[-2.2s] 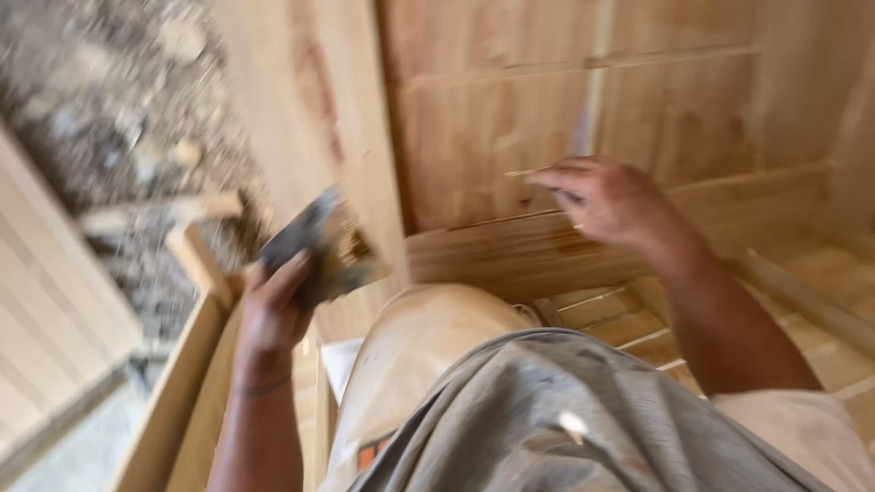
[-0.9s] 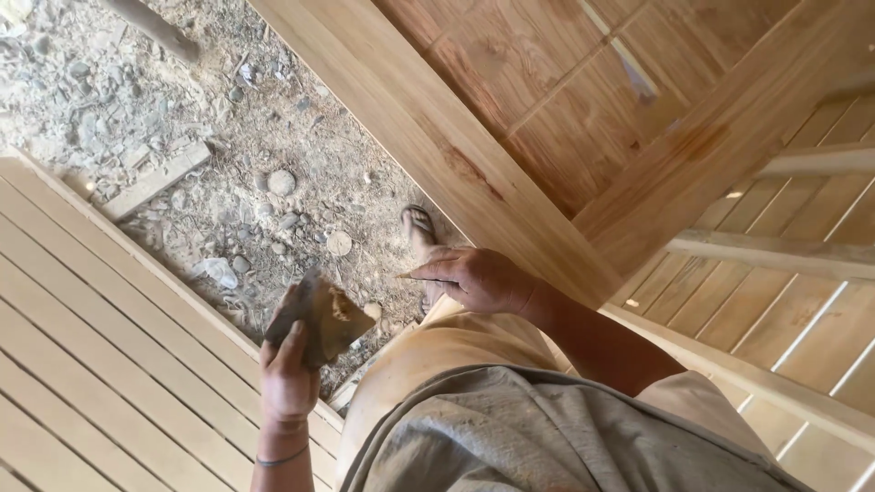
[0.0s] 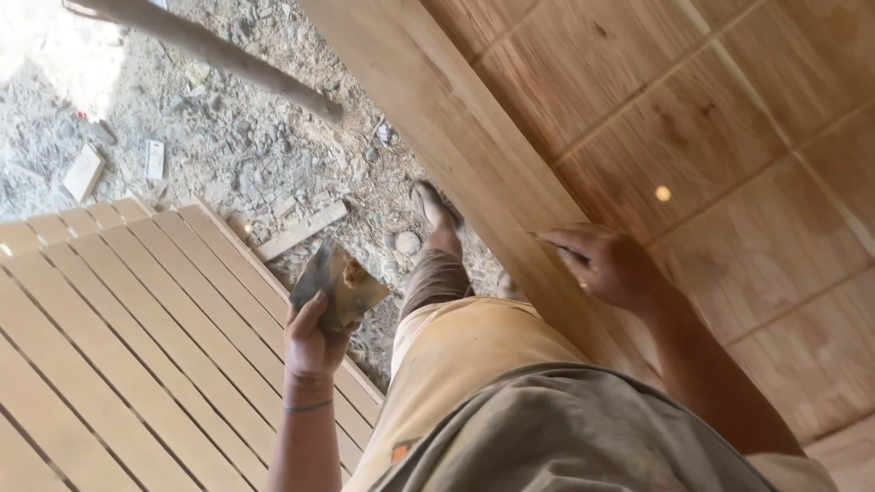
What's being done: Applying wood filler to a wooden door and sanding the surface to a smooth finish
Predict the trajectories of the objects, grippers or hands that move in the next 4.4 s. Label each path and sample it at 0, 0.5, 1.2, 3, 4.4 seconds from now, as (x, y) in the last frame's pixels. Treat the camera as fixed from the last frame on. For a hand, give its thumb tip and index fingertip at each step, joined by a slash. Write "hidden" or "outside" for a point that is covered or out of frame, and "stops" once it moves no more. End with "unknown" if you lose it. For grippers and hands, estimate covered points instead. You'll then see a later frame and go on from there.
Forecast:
wide metal scraper loaded with wood filler: (338, 287) (277, 12) outside outside (368, 60)
small metal putty scraper: (558, 245) (485, 8) (473, 54) (568, 228) (569, 270)
left hand: (323, 289)/(322, 273) (259, 5)/outside outside outside (422, 148)/(416, 169)
right hand: (559, 252)/(538, 238) (494, 17)/(478, 6) (498, 52)/(476, 60) (571, 236)/(573, 228) (579, 275)/(592, 267)

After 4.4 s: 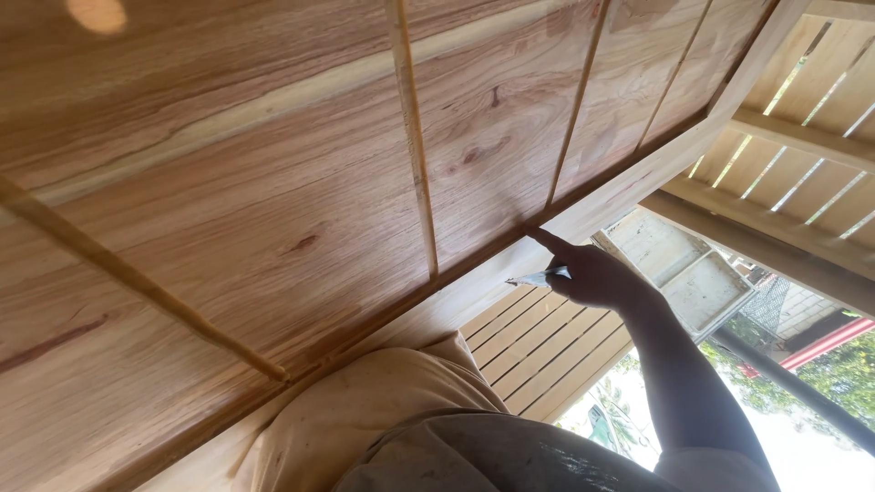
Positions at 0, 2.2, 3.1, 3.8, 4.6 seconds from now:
wide metal scraper loaded with wood filler: (239, 451) outside outside outside outside
small metal putty scraper: (537, 279) (464, 319) (343, 323) outside outside
left hand: (347, 369)/(372, 376) outside outside outside outside
right hand: (553, 283)/(530, 230) (471, 320)/(427, 288) (355, 315)/(326, 307) outside outside

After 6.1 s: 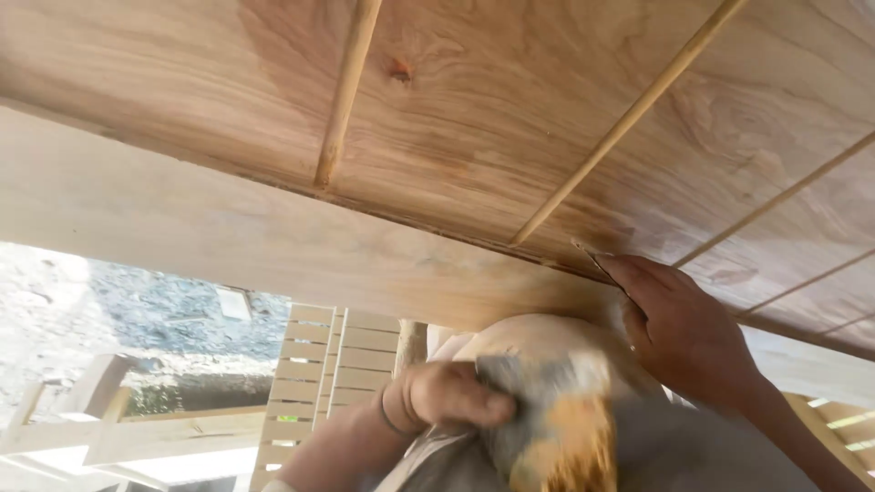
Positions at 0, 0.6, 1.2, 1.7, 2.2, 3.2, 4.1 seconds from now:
wide metal scraper loaded with wood filler: (550, 421) (382, 414) (408, 412) (413, 426) (469, 422) (529, 410) (147, 419)
small metal putty scraper: (602, 264) (573, 271) (554, 261) (600, 255) (588, 264) (689, 406) (351, 456)
left hand: (476, 400)/(488, 400) (357, 401)/(367, 396) (386, 402)/(391, 398) (392, 410)/(405, 409) (444, 407)/(480, 380) (525, 430)/(514, 387) (74, 451)/(82, 373)
right hand: (631, 303)/(603, 255) (592, 309)/(570, 269) (578, 305)/(553, 259) (627, 273)/(582, 242) (616, 284)/(571, 262) (702, 420)/(686, 399) (402, 471)/(357, 466)

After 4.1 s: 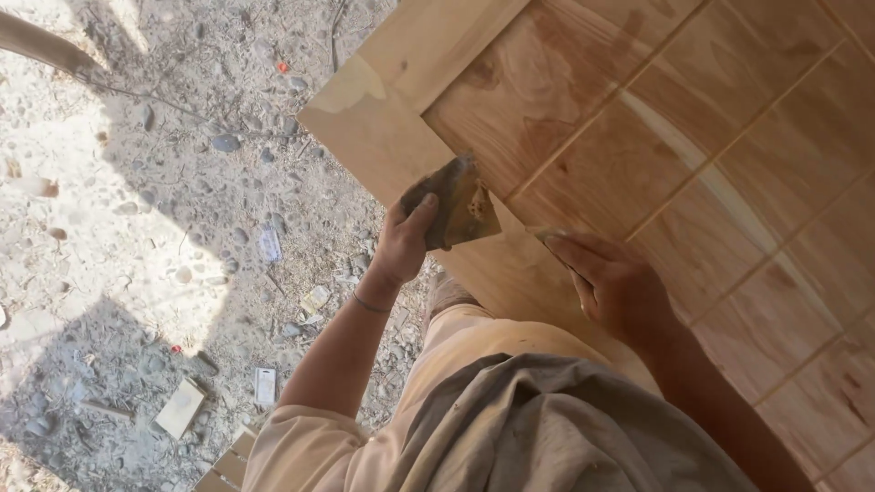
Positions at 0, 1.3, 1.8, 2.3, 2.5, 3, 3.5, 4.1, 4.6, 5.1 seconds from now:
wide metal scraper loaded with wood filler: (451, 205) (275, 235) (219, 164) (198, 150) (169, 166) (241, 269) (247, 293) (267, 273) (272, 290) (285, 270)
small metal putty scraper: (550, 239) (463, 253) (262, 163) (251, 175) (386, 145) (467, 100) (463, 103) (470, 108) (431, 117) (466, 110)
left hand: (440, 188)/(446, 175) (255, 233)/(253, 225) (204, 164)/(194, 141) (178, 151)/(170, 125) (146, 161)/(135, 142) (213, 268)/(208, 263) (227, 300)/(213, 279) (243, 278)/(238, 261) (248, 298)/(239, 277) (259, 277)/(251, 254)
right hand: (565, 264)/(549, 248) (461, 268)/(440, 259) (289, 187)/(258, 166) (277, 180)/(251, 172) (389, 154)/(377, 149) (457, 128)/(441, 124) (462, 129)/(443, 123) (457, 141)/(459, 151) (461, 102)/(454, 114) (467, 121)/(456, 122)

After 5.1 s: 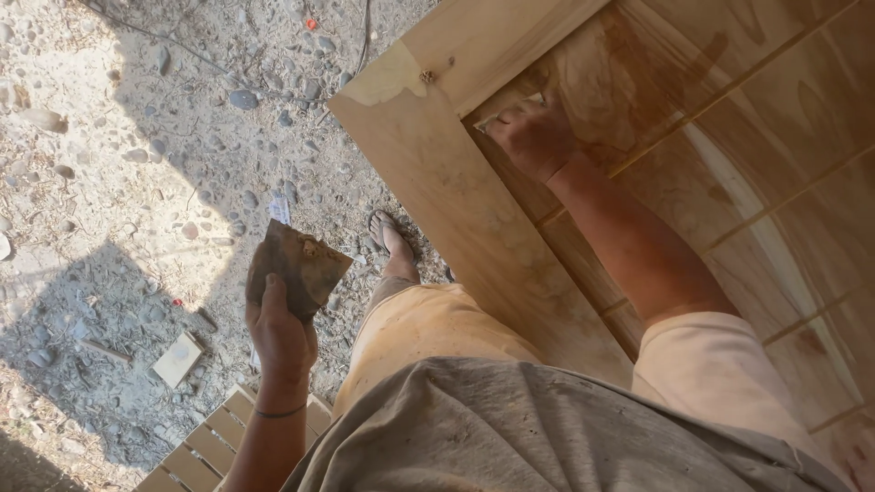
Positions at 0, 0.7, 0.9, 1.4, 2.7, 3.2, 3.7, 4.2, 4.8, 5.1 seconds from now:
wide metal scraper loaded with wood filler: (299, 269) (350, 228) (362, 229) (349, 230) (288, 288) (290, 284) (287, 283) (297, 283) (305, 285) (306, 272)
small metal putty scraper: (509, 115) (484, 163) (449, 203) (409, 202) (477, 105) (477, 115) (502, 120) (501, 114) (467, 114) (503, 94)
left hand: (273, 276)/(266, 248) (336, 230)/(327, 198) (349, 230)/(341, 199) (340, 237)/(328, 207) (276, 289)/(266, 267) (277, 281)/(264, 258) (275, 288)/(260, 263) (282, 290)/(268, 259) (289, 288)/(280, 261) (291, 278)/(280, 250)
right hand: (508, 126)/(496, 127) (482, 144)/(481, 135) (447, 192)/(446, 177) (415, 199)/(419, 195) (496, 111)/(489, 120) (490, 118)/(487, 127) (495, 136)/(483, 131) (493, 127)/(483, 127) (494, 106)/(484, 118) (491, 112)/(484, 103)

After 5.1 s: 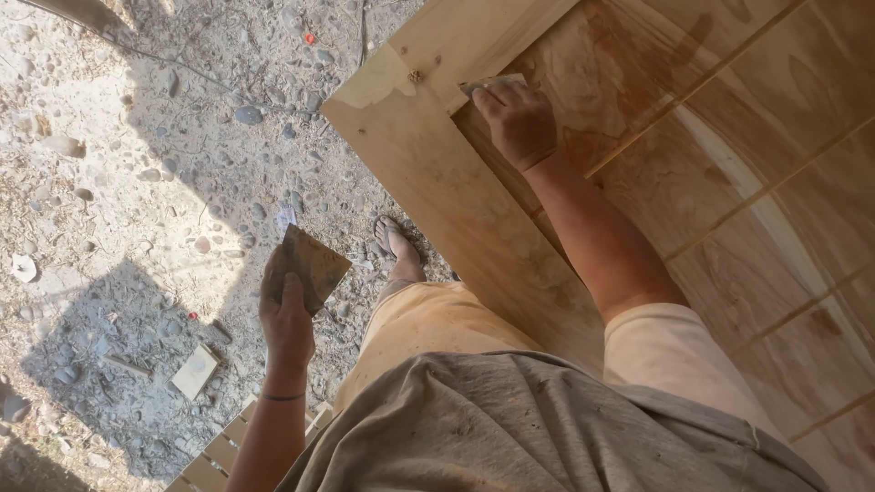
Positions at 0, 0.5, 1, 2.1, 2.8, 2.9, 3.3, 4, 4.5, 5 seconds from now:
wide metal scraper loaded with wood filler: (308, 271) (306, 281) (303, 284) (312, 279) (311, 265) (312, 248) (263, 124) outside outside outside
small metal putty scraper: (492, 87) (494, 103) (490, 102) (492, 124) (495, 124) (505, 133) (468, 133) (431, 82) (509, 186) (421, 139)
left hand: (293, 276)/(283, 250) (291, 284)/(279, 257) (287, 288)/(276, 259) (296, 284)/(287, 261) (294, 261)/(285, 242) (296, 241)/(285, 223) (241, 108)/(246, 89) outside outside outside
right hand: (482, 106)/(474, 98) (486, 127)/(476, 126) (485, 128)/(473, 126) (526, 114)/(501, 125) (505, 139)/(501, 120) (509, 137)/(511, 124) (458, 150)/(464, 135) (394, 99)/(417, 84) (485, 185)/(503, 179) (399, 133)/(431, 137)

